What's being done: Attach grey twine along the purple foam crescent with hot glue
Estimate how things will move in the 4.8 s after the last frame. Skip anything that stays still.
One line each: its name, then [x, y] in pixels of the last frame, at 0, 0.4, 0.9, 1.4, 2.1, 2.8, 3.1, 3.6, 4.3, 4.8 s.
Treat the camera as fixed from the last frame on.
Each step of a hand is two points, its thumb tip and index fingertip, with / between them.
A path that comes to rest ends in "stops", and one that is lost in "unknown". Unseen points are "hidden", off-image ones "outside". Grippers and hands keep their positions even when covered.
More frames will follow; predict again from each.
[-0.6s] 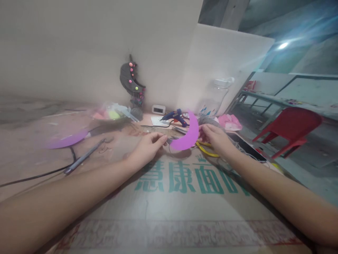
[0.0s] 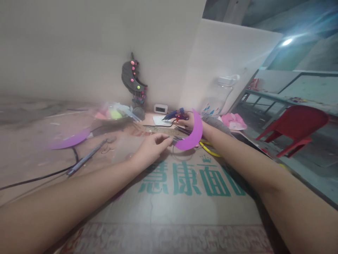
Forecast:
purple foam crescent: [195, 138] [194, 139] [187, 136] [189, 136] [190, 138] [190, 138] [190, 139] [190, 138] [190, 138] [187, 138]
blue hot glue gun: [196, 115] [209, 115] [228, 115] [210, 150] [205, 153] [204, 154] [204, 153] [206, 152] stops
left hand: [173, 139]/[173, 143] [174, 140]/[173, 144] [170, 136]/[167, 143] [173, 139]/[167, 145] [174, 141]/[168, 147] stops

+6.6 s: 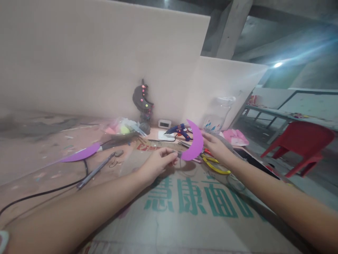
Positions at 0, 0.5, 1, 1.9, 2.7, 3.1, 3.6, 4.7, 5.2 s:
purple foam crescent: [196, 146] [193, 147] [196, 164] [205, 173] [212, 173] [212, 176] [214, 177] [212, 171] [214, 174]
grey twine strand: [180, 160] [180, 165] [189, 160] [196, 157] [186, 167] [186, 168] [186, 170] [186, 167] [188, 171]
left hand: [180, 154]/[176, 159] [179, 154]/[175, 160] [181, 162]/[176, 163] [184, 165]/[182, 170] [184, 166]/[183, 170] [184, 168]/[183, 172] [185, 169]/[184, 173] [185, 165]/[184, 169] [186, 170]/[185, 175]
right hand: [196, 137]/[192, 135] [181, 183]/[179, 181] [196, 158]/[194, 159] [210, 143]/[210, 145] [193, 169]/[184, 161] [189, 169]/[192, 169] [189, 167]/[191, 167] [191, 168]/[187, 165] [189, 164]/[191, 167]

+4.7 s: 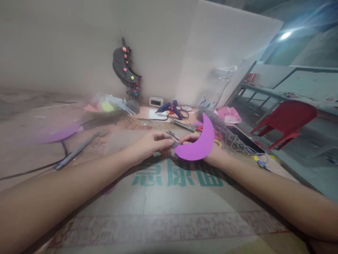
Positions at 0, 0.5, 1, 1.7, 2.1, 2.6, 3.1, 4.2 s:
purple foam crescent: [203, 146] [205, 149] [192, 126] [193, 126] [176, 152] [173, 164] stops
blue hot glue gun: [170, 107] [170, 107] [170, 107] [170, 107] [170, 107] [170, 107] [170, 107] [176, 98]
grey twine strand: [176, 144] [179, 147] [172, 135] [172, 138] [174, 140] [177, 143] [181, 136] [174, 142]
left hand: [175, 142]/[174, 146] [176, 146]/[176, 151] [171, 134]/[168, 138] [173, 136]/[170, 140] [170, 132]/[164, 143] [170, 135]/[165, 146] [169, 132]/[164, 142] [168, 132]/[164, 143]
right hand: [181, 145]/[178, 142] [180, 141]/[182, 144] [194, 132]/[190, 136] [184, 138]/[187, 142] [188, 145]/[181, 144] [186, 150]/[181, 152] [194, 124]/[192, 131] [175, 107]/[176, 107]

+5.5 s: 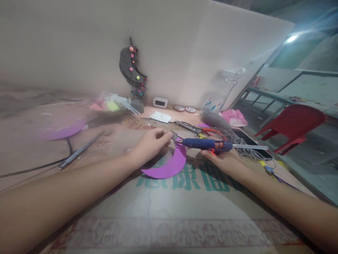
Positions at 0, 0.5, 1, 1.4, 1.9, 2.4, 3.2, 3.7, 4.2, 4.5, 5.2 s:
blue hot glue gun: [209, 145] [209, 145] [209, 146] [210, 145] [211, 144] [211, 143] [207, 110] [170, 108] [179, 107] [180, 110] [182, 110]
grey twine strand: [178, 145] [179, 146] [178, 146] [178, 146] [178, 147] stops
right hand: [200, 150]/[198, 151] [198, 151]/[201, 153] [198, 151]/[199, 147] [199, 150]/[199, 148] [200, 149]/[200, 148] [200, 147]/[201, 147] [201, 117]/[196, 126] [169, 114]/[168, 112] [177, 112]/[180, 114] [181, 114]/[182, 114] [185, 151]/[180, 142]

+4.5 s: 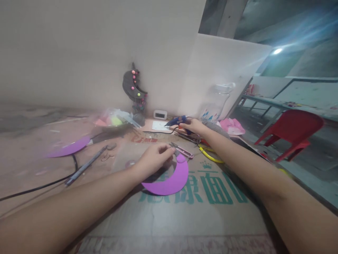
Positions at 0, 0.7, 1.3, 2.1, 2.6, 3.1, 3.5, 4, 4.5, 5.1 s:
purple foam crescent: [177, 181] [177, 180] [179, 182] [180, 185] [180, 188] [183, 178] [188, 179] [189, 182] [192, 175] [190, 172]
grey twine strand: [181, 162] [181, 160] [182, 156] [183, 156] [183, 157] [186, 151] [181, 150] [181, 153] [180, 149] [177, 146]
left hand: [177, 149]/[172, 158] [176, 148]/[171, 158] [177, 151]/[173, 161] [178, 153]/[174, 163] [179, 154]/[176, 163] [176, 147]/[172, 157] [179, 150]/[178, 146] [179, 151]/[177, 157] [176, 146]/[174, 154] [174, 144]/[171, 151]
right hand: [180, 125]/[181, 125] [185, 163]/[180, 153] [187, 154]/[189, 157] [187, 153]/[188, 155] [186, 154]/[188, 157] [195, 145]/[194, 151] [190, 153]/[196, 163] [188, 155]/[194, 164] [190, 152]/[196, 160] [189, 153]/[193, 158]

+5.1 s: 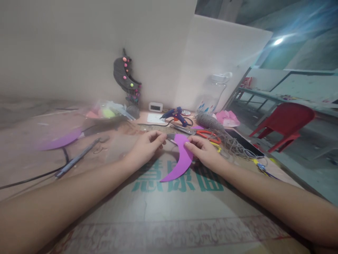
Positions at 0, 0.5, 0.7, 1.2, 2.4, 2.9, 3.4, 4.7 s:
purple foam crescent: [184, 162] [186, 163] [184, 160] [186, 144] [191, 135] [194, 140] [193, 140] [186, 132]
grey twine strand: [171, 137] [173, 138] [171, 136] [172, 143] [171, 144] [172, 150] [172, 148] [170, 145]
left hand: [168, 135]/[166, 142] [169, 137]/[166, 143] [168, 135]/[165, 142] [165, 131]/[166, 146] [167, 135]/[163, 146] [172, 140]/[166, 152] [171, 139]/[166, 151] [166, 135]/[162, 146]
right hand: [183, 143]/[187, 149] [186, 144]/[189, 151] [183, 145]/[185, 148] [193, 146]/[187, 147] [206, 122]/[199, 133] [181, 122]/[181, 117] [174, 117]/[176, 116] unknown

